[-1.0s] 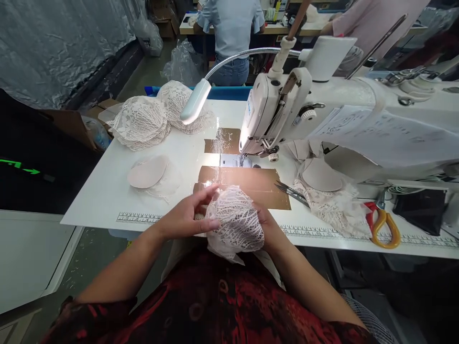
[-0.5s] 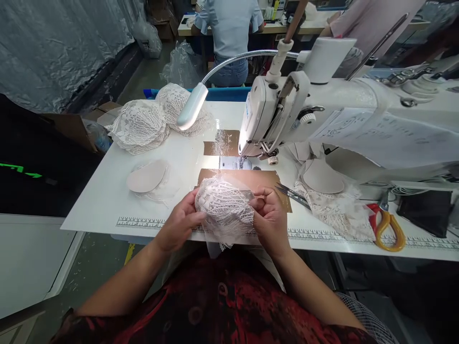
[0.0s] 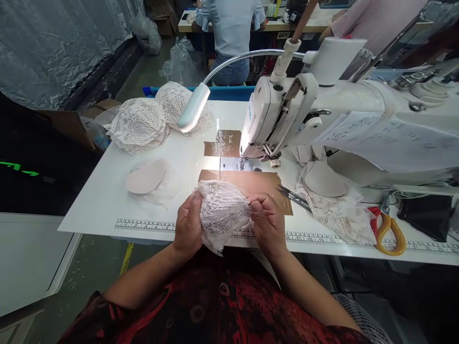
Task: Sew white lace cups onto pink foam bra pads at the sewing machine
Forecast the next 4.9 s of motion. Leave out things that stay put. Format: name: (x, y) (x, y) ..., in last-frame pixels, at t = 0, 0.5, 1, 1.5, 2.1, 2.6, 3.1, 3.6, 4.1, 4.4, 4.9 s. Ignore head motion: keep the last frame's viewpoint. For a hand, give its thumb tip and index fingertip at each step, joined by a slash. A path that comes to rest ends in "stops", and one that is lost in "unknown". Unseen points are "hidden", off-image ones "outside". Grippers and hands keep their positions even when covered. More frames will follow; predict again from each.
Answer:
white lace cup with pink foam pad: (223, 213) (223, 212) (220, 220) (219, 222) (218, 217) (218, 167) (220, 172) (223, 165) (221, 163) (223, 191) (224, 197)
left hand: (198, 191)/(211, 189) (178, 199)/(197, 192) (220, 226)/(221, 217) (221, 208)/(217, 218) (208, 177)/(205, 185) (245, 178)/(242, 187) (242, 177)/(244, 177) (237, 174)/(243, 167) (229, 169)/(237, 161) (225, 193)/(238, 192) (235, 177)/(222, 173)
right hand: (255, 202)/(248, 206) (235, 212)/(241, 215) (226, 204)/(228, 210) (224, 202)/(224, 203) (242, 192)/(239, 192) (257, 177)/(248, 180) (252, 183)/(242, 180) (254, 181)/(242, 178) (254, 184)/(242, 178) (250, 187)/(239, 182) (252, 189)/(242, 189)

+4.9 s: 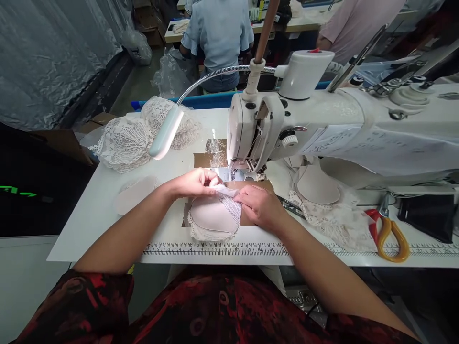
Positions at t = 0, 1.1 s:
left hand: (223, 193)/(210, 189) (229, 197)/(233, 183)
right hand: (243, 202)/(234, 202) (247, 196)/(237, 190)

